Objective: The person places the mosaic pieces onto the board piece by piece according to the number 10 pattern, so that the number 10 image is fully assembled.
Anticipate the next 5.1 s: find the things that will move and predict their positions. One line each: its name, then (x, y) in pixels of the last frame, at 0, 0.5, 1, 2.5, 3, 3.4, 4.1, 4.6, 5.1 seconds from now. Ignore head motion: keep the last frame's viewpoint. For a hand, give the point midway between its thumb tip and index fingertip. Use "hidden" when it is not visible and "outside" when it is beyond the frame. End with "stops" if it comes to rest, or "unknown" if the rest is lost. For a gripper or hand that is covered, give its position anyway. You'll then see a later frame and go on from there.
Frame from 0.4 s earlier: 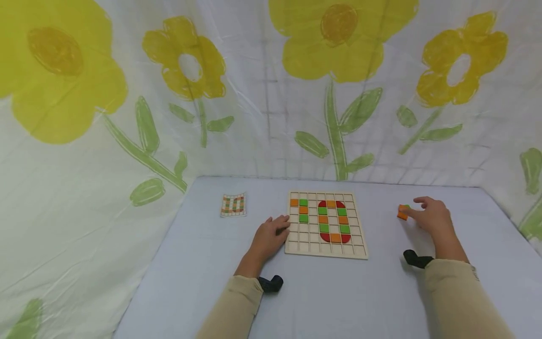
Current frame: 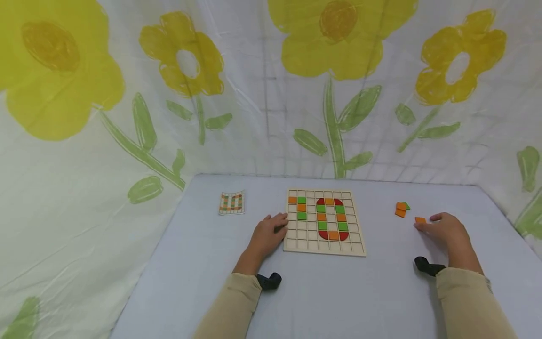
orange square tile: (420, 220) (411, 220) (396, 216) (302, 224) stops
right hand: (422, 223) (411, 221) (391, 218) (297, 225) (335, 205) (392, 200) (396, 211) (404, 208) (403, 208)

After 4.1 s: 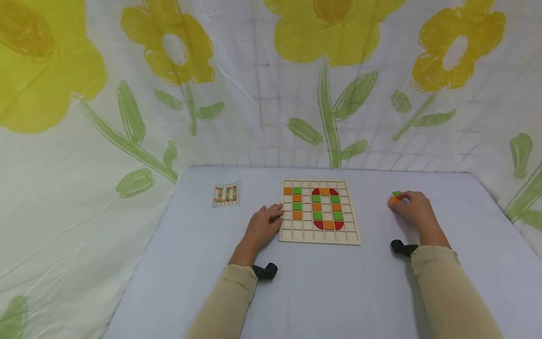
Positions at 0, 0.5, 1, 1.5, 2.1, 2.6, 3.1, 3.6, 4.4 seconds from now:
green square tile: (397, 194) (398, 195) (399, 197) (398, 197) (331, 206) (300, 223) stops
right hand: (391, 201) (399, 198) (398, 198) (398, 198) (328, 208) (296, 225) (294, 226) (303, 221) (388, 195)

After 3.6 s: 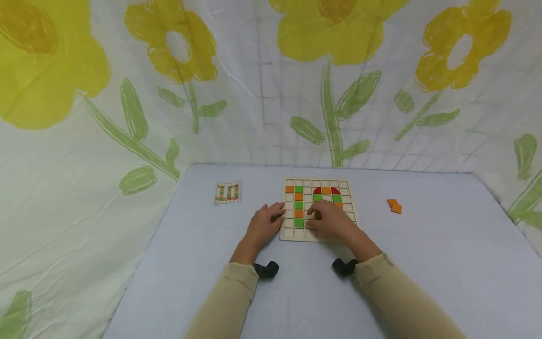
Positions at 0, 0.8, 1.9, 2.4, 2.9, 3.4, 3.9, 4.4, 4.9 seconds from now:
orange square tile: (392, 202) (392, 202) (392, 203) (327, 209) (310, 222) stops
orange square tile: (396, 209) (396, 209) (396, 209) (396, 209) (396, 209) (396, 209) (396, 209) (391, 204) (386, 200)
right hand: (304, 220) (390, 195) (390, 207) (324, 211) (307, 222) (306, 225) (306, 224) (374, 196) (381, 202)

